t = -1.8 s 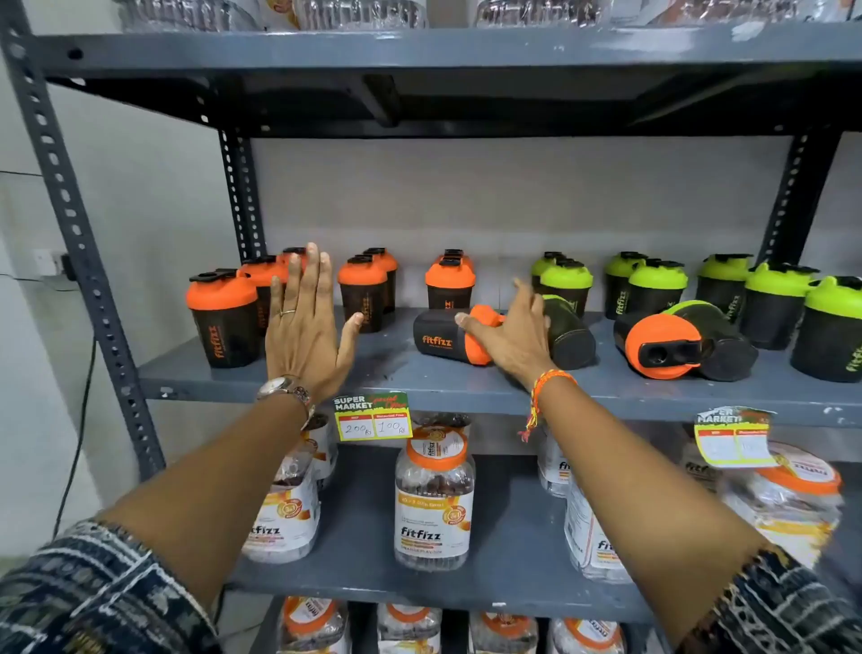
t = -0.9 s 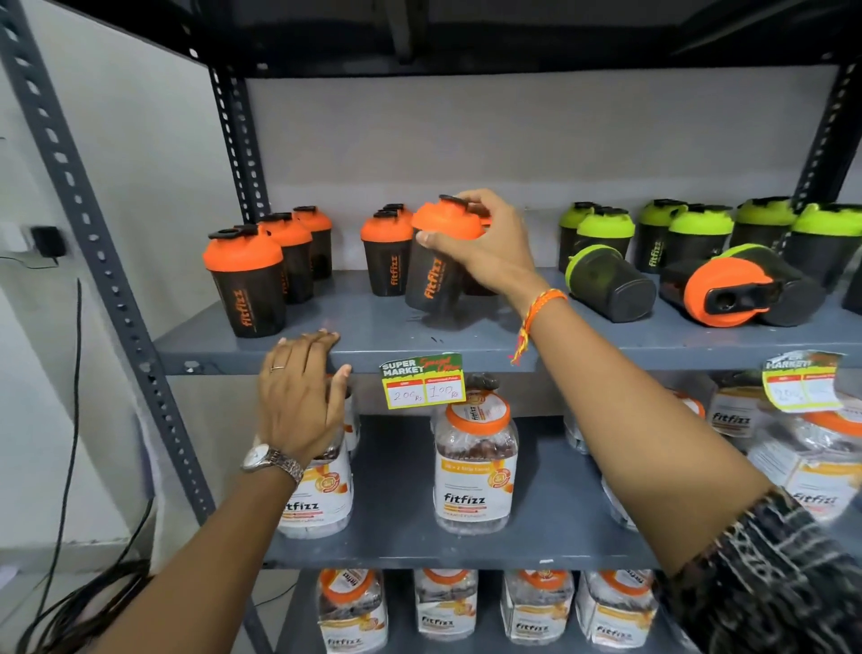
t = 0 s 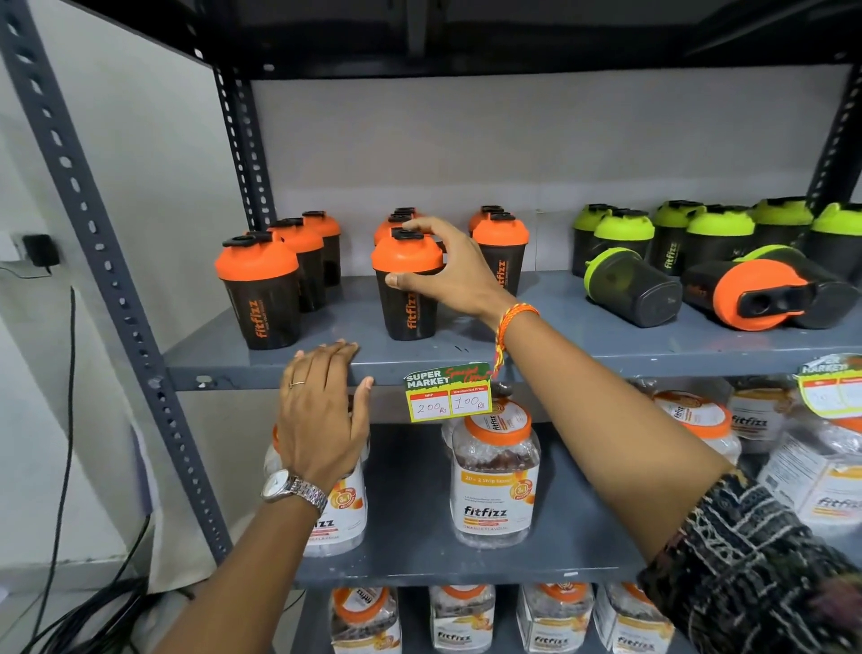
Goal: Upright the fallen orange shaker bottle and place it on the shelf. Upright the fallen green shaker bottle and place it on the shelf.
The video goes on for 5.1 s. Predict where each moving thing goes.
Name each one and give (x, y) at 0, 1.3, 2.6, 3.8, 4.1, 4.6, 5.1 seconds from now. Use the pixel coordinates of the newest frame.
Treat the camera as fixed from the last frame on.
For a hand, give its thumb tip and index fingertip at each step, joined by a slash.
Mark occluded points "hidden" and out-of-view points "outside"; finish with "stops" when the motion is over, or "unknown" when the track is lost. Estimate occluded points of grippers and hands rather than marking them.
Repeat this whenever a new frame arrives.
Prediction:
green-lidded black shaker bottle: (633, 287) (635, 289) (658, 273) (678, 271) stops
orange-lidded black shaker bottle: (748, 293) (748, 293) (748, 293) (786, 283) (630, 266) (538, 279) (541, 280)
left hand: (364, 378)/(350, 351) (586, 392)/(557, 350) (592, 384)/(561, 349) (578, 386)/(552, 348) (580, 391)/(552, 350) (579, 391)/(550, 351) (586, 384)/(555, 354)
right hand: (390, 280)/(405, 228) (618, 299)/(651, 283) (678, 324)/(687, 279) (763, 286)/(804, 222) (632, 253)/(647, 195) (543, 269)/(529, 228) (616, 257)/(615, 195)

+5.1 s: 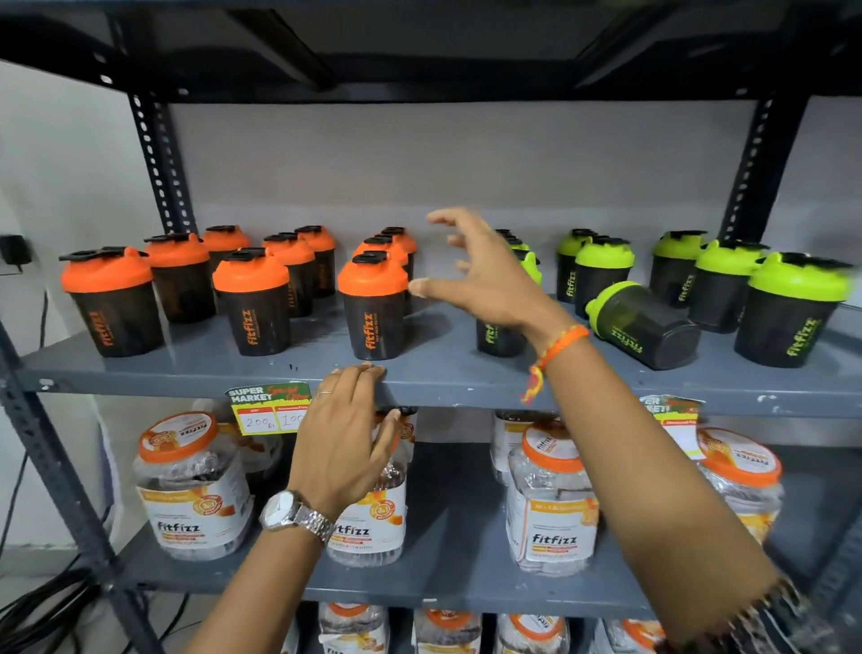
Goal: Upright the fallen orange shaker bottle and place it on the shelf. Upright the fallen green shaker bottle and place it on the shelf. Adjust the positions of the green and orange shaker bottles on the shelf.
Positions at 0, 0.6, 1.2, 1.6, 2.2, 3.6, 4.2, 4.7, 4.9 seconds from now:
orange-lidded black shaker bottle: (255, 302) (255, 302) (255, 302) (255, 302) (255, 302) (255, 302) (257, 300) (237, 296) (234, 299)
green-lidded black shaker bottle: (505, 313) (505, 313) (505, 313) (505, 313) (515, 304) (528, 306) stops
orange-lidded black shaker bottle: (374, 305) (374, 305) (374, 305) (374, 305) (374, 305) (374, 305) (376, 304) (356, 301) (357, 303)
green-lidded black shaker bottle: (644, 325) (646, 324) (651, 282) (647, 305) (647, 305) (657, 309) stops
left hand: (392, 409)/(378, 377) (478, 417)/(463, 375) (474, 427)/(464, 373) (482, 357)/(467, 330) (523, 365)/(503, 322) (500, 382)/(479, 324) (261, 353)/(219, 286) (249, 342)/(247, 311) (242, 344)/(245, 314)
right hand: (410, 288)/(428, 226) (611, 344)/(665, 324) (634, 308)/(634, 302) (642, 339)/(634, 304) (641, 350)/(642, 311) (648, 357)/(742, 295) (355, 345)/(399, 305) (332, 342)/(380, 305) (335, 342)/(381, 303)

